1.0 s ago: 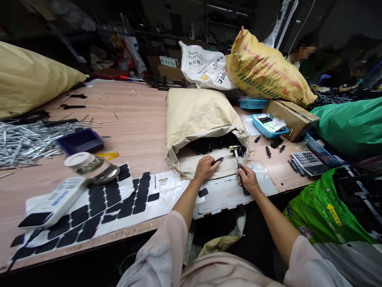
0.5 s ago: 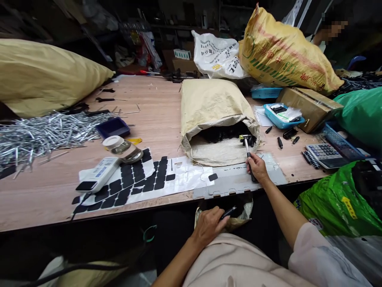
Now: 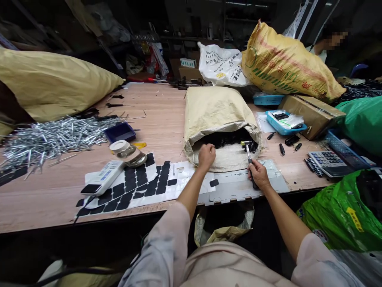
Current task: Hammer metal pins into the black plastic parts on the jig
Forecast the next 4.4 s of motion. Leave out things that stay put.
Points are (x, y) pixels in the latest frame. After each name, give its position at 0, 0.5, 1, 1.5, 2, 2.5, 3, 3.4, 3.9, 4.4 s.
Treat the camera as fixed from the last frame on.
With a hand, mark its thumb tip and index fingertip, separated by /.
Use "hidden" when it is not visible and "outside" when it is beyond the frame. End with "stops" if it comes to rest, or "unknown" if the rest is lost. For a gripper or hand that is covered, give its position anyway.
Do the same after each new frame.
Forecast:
small hammer with black grip: (250, 162) (251, 162) (249, 162) (245, 166) (242, 168) (251, 167) (249, 168) (249, 167) (250, 166) (246, 166)
black plastic part: hidden hidden (232, 159) (231, 158) (229, 158) (231, 171) (231, 203) hidden hidden hidden
left hand: (214, 151)/(217, 151) (211, 150)/(212, 150) (230, 162)/(230, 157) (230, 161)/(229, 159) (230, 161)/(230, 158) (230, 177)/(229, 176) (231, 205)/(231, 202) (210, 148)/(211, 140) (229, 159)/(228, 156) (233, 160)/(232, 157)
right hand: (249, 163)/(247, 162) (249, 163)/(247, 163) (248, 164)/(246, 160) (245, 175)/(245, 167) (243, 175)/(242, 169) (250, 169)/(248, 167) (249, 170)/(246, 168) (249, 169)/(247, 168) (249, 169)/(247, 167) (245, 173)/(245, 165)

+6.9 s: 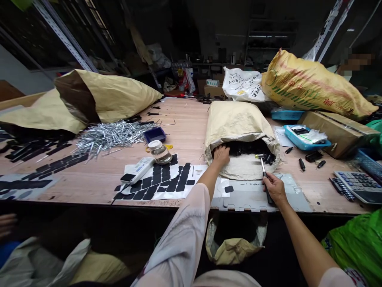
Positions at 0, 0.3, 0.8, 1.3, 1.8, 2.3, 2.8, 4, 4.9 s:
small hammer with black grip: (264, 175) (265, 174) (264, 175) (260, 178) (259, 175) (264, 174) (263, 174) (264, 172) (257, 181)
left hand: (227, 155)/(229, 151) (228, 155)/(229, 152) (246, 170)/(246, 166) (247, 170)/(246, 168) (247, 170)/(246, 167) (244, 177)/(244, 174) (248, 210)/(249, 206) (248, 172)/(247, 169) (247, 171)/(246, 169)
right hand: (263, 176)/(261, 173) (263, 176)/(262, 174) (262, 177)/(262, 172) (262, 187)/(262, 179) (259, 182)/(259, 176) (263, 175)/(262, 172) (262, 176)/(261, 172) (263, 177)/(262, 172) (260, 188)/(260, 181)

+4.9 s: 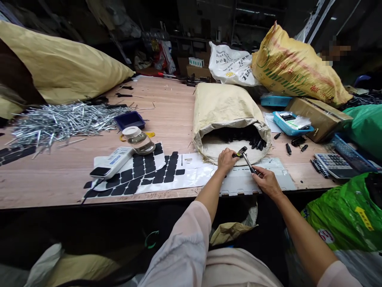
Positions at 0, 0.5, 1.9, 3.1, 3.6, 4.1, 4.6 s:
small hammer with black grip: (249, 166) (255, 155) (256, 155) (255, 161) stops
black plastic part: hidden hidden (236, 153) (237, 152) (235, 207) hidden hidden
left hand: (239, 157)/(237, 155) (236, 152)/(236, 153) (234, 155)/(233, 154) (236, 155)/(235, 152) (230, 211)/(231, 204) (223, 149)/(225, 146) (220, 146)/(221, 142)
right hand: (253, 173)/(251, 166) (254, 157)/(252, 155) (255, 158)/(252, 154) (254, 165)/(252, 162) stops

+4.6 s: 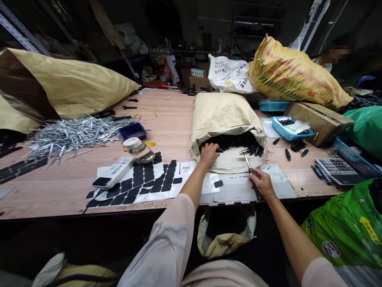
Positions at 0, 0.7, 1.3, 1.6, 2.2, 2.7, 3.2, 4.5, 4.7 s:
black plastic part: hidden (235, 162) (233, 161) (235, 162) (238, 219) hidden hidden hidden hidden
black plastic part: hidden hidden hidden hidden hidden hidden (230, 155) (234, 161) (235, 160)
left hand: (218, 154)/(219, 150) (236, 165)/(234, 162) (236, 166)/(234, 159) (236, 166)/(234, 161) (237, 225)/(235, 216) (214, 147)/(218, 144) (228, 156)/(228, 155) (234, 165)/(233, 162) (234, 163)/(233, 161)

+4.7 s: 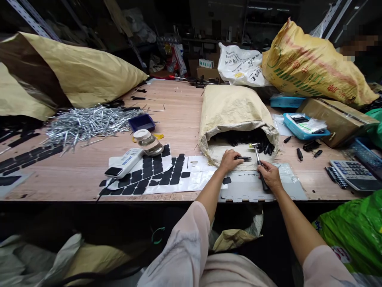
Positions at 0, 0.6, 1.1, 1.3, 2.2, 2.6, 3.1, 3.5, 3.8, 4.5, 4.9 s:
small hammer with black grip: (259, 163) (258, 165) (258, 163) (258, 163) (256, 169) (252, 168) (257, 163) (258, 163) (258, 162) (257, 163) (255, 166)
left hand: (242, 161)/(241, 158) (242, 221)/(243, 211) (233, 136)/(231, 139) (232, 140)/(229, 140) (241, 160)/(240, 157) (241, 160)/(240, 157) (241, 158)/(241, 155) (243, 216)/(246, 204) (232, 149)/(231, 146) (240, 161)/(239, 158) (240, 161)/(239, 158)
right hand: (257, 166)/(256, 162) (257, 167)/(256, 163) (257, 166)/(255, 163) (258, 166)/(255, 163) (258, 175)/(256, 169) (254, 174)/(252, 168) (257, 165)/(256, 161) (257, 165)/(256, 161) (257, 165)/(255, 161) (257, 166)/(256, 161) (257, 175)/(255, 167)

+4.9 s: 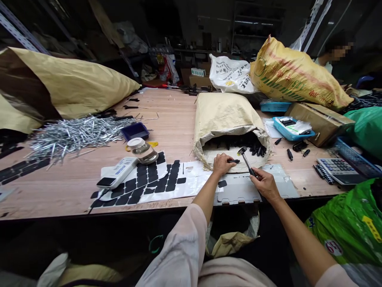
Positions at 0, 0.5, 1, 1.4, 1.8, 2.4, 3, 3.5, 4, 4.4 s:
black plastic part: (233, 161) (231, 161) (231, 161) (236, 216) hidden hidden hidden hidden hidden hidden
black plastic part: hidden hidden hidden hidden hidden (232, 157) (234, 161) (235, 160) (241, 187) hidden
left hand: (236, 164)/(234, 161) (236, 164)/(234, 161) (235, 163)/(233, 161) (239, 225)/(236, 213) (223, 142)/(221, 141) (231, 159)/(230, 157) (235, 163)/(236, 160) (236, 163)/(236, 160) (240, 190)/(240, 184) (234, 186)/(235, 179)

